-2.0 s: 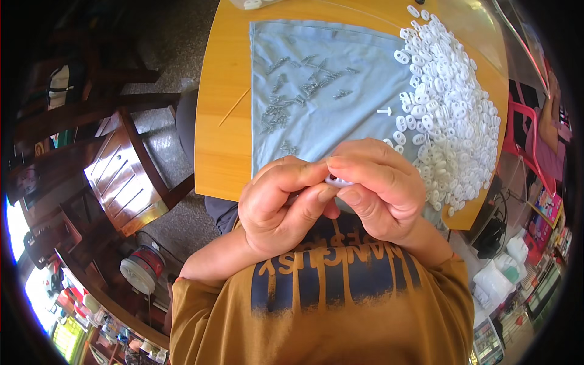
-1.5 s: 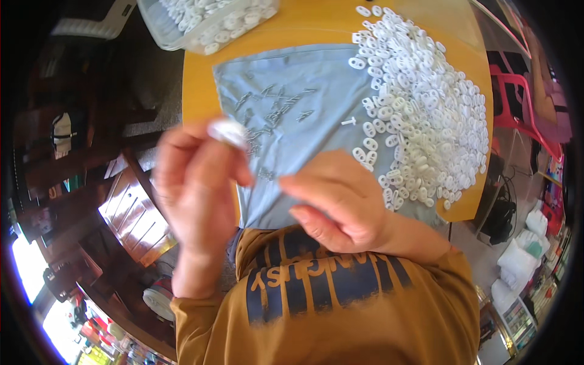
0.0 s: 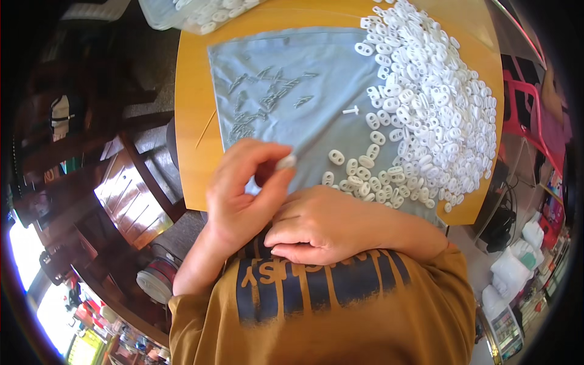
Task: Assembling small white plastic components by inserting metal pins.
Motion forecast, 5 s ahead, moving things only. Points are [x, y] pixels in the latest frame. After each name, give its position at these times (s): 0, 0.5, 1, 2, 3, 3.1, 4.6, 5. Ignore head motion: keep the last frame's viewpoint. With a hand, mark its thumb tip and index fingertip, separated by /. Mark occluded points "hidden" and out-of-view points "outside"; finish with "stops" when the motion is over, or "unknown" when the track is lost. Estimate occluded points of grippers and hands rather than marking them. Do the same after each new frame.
small metal spring: hidden hidden hidden hidden hidden hidden [327, 115] [396, 163]
left hand: [286, 170]/[283, 152] [297, 205]/[299, 195] [310, 205]/[314, 196] [310, 202]/[313, 197] [309, 202]/[313, 197] [309, 202]/[313, 197] [306, 202]/[310, 196] [302, 195]/[309, 189]
right hand: [285, 254]/[287, 245] [322, 132]/[317, 120] [320, 111]/[308, 88] [331, 88]/[334, 90] [331, 87]/[336, 92] [331, 87]/[336, 92] [335, 118]/[341, 115] [403, 172]/[417, 156]

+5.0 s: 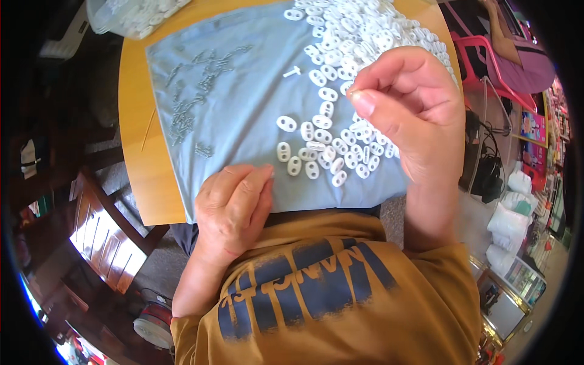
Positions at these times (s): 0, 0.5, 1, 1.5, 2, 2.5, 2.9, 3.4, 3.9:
small metal spring: [349, 92] [401, 82] [435, 79] [425, 79] [419, 86] [406, 90] [408, 90] [366, 95] [297, 173]
white plastic cord lock plunger: hidden hidden hidden hidden hidden hidden hidden [307, 131] [279, 175]
left hand: [262, 182]/[266, 169] [406, 315]/[418, 303] outside [362, 241]/[386, 219] [344, 175]/[360, 136] [346, 130]/[346, 128] [361, 119]/[361, 117] [313, 143]/[308, 125] [268, 183]/[270, 160]
right hand: [362, 101]/[371, 77] [429, 81]/[426, 68] [441, 87]/[436, 72] [434, 84]/[433, 70] [431, 92]/[435, 80] [413, 99]/[423, 82] [410, 97]/[421, 80] [376, 105]/[383, 83] [309, 174]/[306, 151]

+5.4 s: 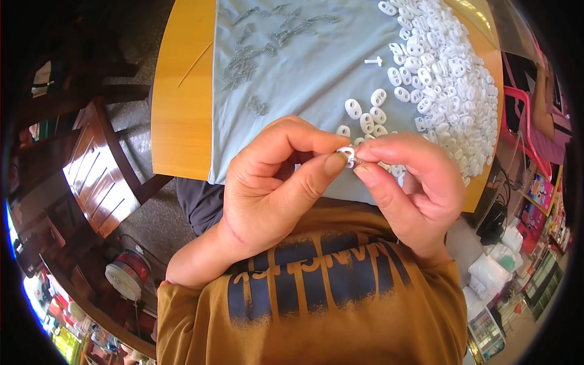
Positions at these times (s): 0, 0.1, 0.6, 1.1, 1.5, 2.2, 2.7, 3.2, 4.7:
small metal spring: [358, 161] [358, 161] [356, 166] [351, 163] [333, 159] [301, 153] [305, 163] [322, 174] hidden
white plastic cord lock plunger: [347, 156] [344, 156] [351, 168] [342, 161] [335, 161] [288, 154] [290, 164] [305, 174] [319, 181]
white oval cord lock housing: [378, 98] [378, 98] [378, 98] [378, 98] [378, 98] [374, 96] [376, 99] [344, 156] [333, 173]
left hand: [336, 167]/[341, 148] [333, 166]/[339, 148] [331, 174]/[340, 160] [331, 174]/[335, 155] [326, 175]/[328, 160] [280, 160]/[278, 142] [280, 171]/[280, 153] [292, 174]/[292, 154] [304, 186]/[310, 146]
right hand: [361, 165]/[373, 149] [357, 165]/[368, 149] [364, 171]/[365, 156] [355, 167]/[357, 155] [346, 165]/[343, 163] [391, 107]/[386, 88] [384, 107]/[384, 94] [357, 168]/[342, 127] [328, 190]/[327, 151]

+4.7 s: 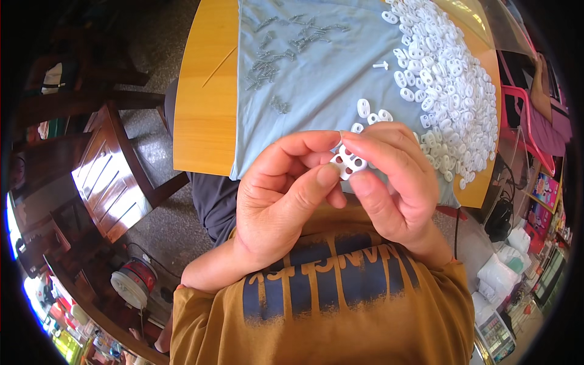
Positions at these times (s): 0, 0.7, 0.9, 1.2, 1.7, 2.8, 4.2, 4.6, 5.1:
white plastic cord lock plunger: [340, 167] [354, 180] [355, 183] [356, 188] [351, 166] hidden hidden hidden hidden
white oval cord lock housing: [353, 158] [357, 167] [358, 174] [356, 186] [357, 160] hidden hidden hidden hidden
white plastic cord lock plunger: hidden hidden hidden hidden hidden hidden [323, 105] [273, 173] [285, 179]
left hand: [327, 172]/[331, 137] [340, 196]/[338, 152] [342, 196]/[337, 160] [344, 197]/[342, 174] [333, 175]/[336, 141] [355, 120]/[374, 103] [319, 113]/[317, 99] [273, 184]/[260, 161] [288, 192]/[281, 171]
right hand: [349, 176]/[348, 137] [354, 190]/[345, 141] [356, 194]/[344, 150] [355, 199]/[341, 164] [349, 187]/[350, 139] [337, 228]/[341, 224] [363, 215]/[369, 214] [357, 173]/[357, 156] [309, 136]/[297, 107]

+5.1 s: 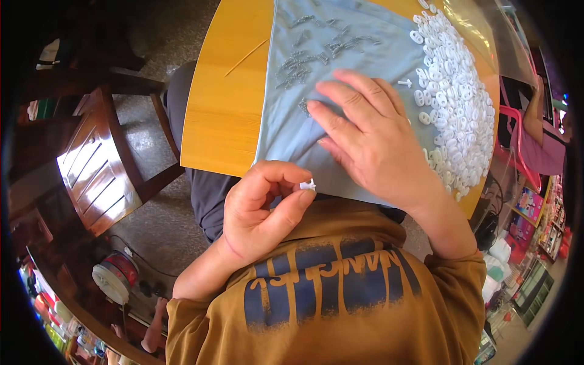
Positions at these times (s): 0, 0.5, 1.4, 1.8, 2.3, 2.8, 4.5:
small metal spring: hidden hidden hidden hidden [322, 112] [327, 110] [326, 178]
left hand: [309, 198]/[305, 177] [312, 202]/[310, 184] [312, 203]/[308, 184] [312, 205]/[310, 184] [312, 203]/[308, 183] [309, 200]/[305, 179] [299, 192]/[298, 166]
right hand: [332, 142]/[327, 113] [349, 126]/[340, 99] [333, 133]/[333, 116] [320, 119]/[330, 118] [336, 116]/[345, 117] [341, 116]/[343, 109] [338, 181]/[338, 168]

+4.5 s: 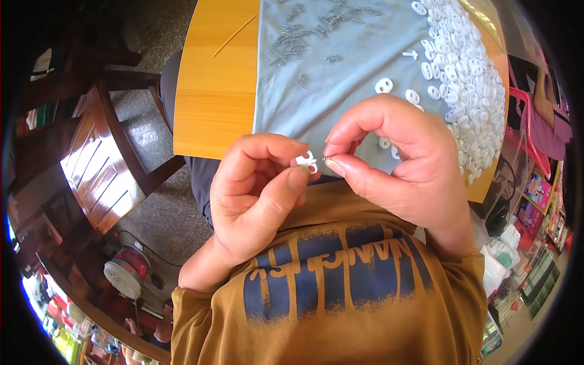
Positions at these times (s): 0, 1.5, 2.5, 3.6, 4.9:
white plastic cord lock plunger: [307, 162] [313, 164] [307, 160] [316, 168] [306, 176]
small metal spring: [327, 158] [321, 161] [315, 161] [324, 168] [319, 175]
left hand: [298, 175]/[295, 145] [307, 176]/[305, 154] [301, 176]/[300, 153] [307, 185]/[306, 156] [300, 188]/[301, 164]
right hand: [341, 161]/[339, 146] [335, 162]/[337, 152] [332, 163]/[331, 151] [332, 170]/[335, 165] [333, 180]/[338, 165]

